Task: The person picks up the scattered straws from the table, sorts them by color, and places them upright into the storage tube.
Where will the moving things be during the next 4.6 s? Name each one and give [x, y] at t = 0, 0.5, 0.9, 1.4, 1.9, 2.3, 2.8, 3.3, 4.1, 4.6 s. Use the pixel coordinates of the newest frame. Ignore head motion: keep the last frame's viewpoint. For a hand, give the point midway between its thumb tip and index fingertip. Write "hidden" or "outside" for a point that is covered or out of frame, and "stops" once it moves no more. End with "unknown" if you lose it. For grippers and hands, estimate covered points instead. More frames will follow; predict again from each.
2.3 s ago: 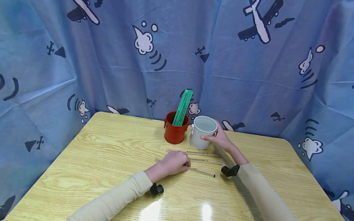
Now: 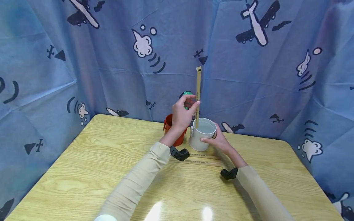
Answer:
tan paper-wrapped straw: [198, 101] [207, 114] [218, 128] stops
tan paper-wrapped straw: [193, 161] [193, 161] [193, 161] [193, 161] [193, 161] [193, 161] [192, 163] [185, 164] [200, 137] [209, 114]
left hand: [204, 100] [210, 115] [207, 125] [203, 145] [201, 158] [201, 161] [199, 163] [193, 163] [203, 139] [215, 113]

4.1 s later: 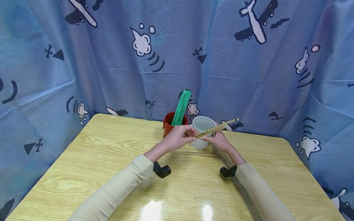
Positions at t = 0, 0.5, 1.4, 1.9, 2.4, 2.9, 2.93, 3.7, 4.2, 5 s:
tan paper-wrapped straw: [199, 136] [208, 112] [218, 119] [216, 126] stops
tan paper-wrapped straw: [192, 153] [192, 153] [192, 153] [192, 153] [192, 153] [192, 153] [192, 153] [190, 153] [186, 156] [194, 142]
left hand: [202, 137] [214, 111] [222, 120] [217, 124] [207, 128] [204, 142] [204, 143] [194, 153] [191, 156] [190, 145]

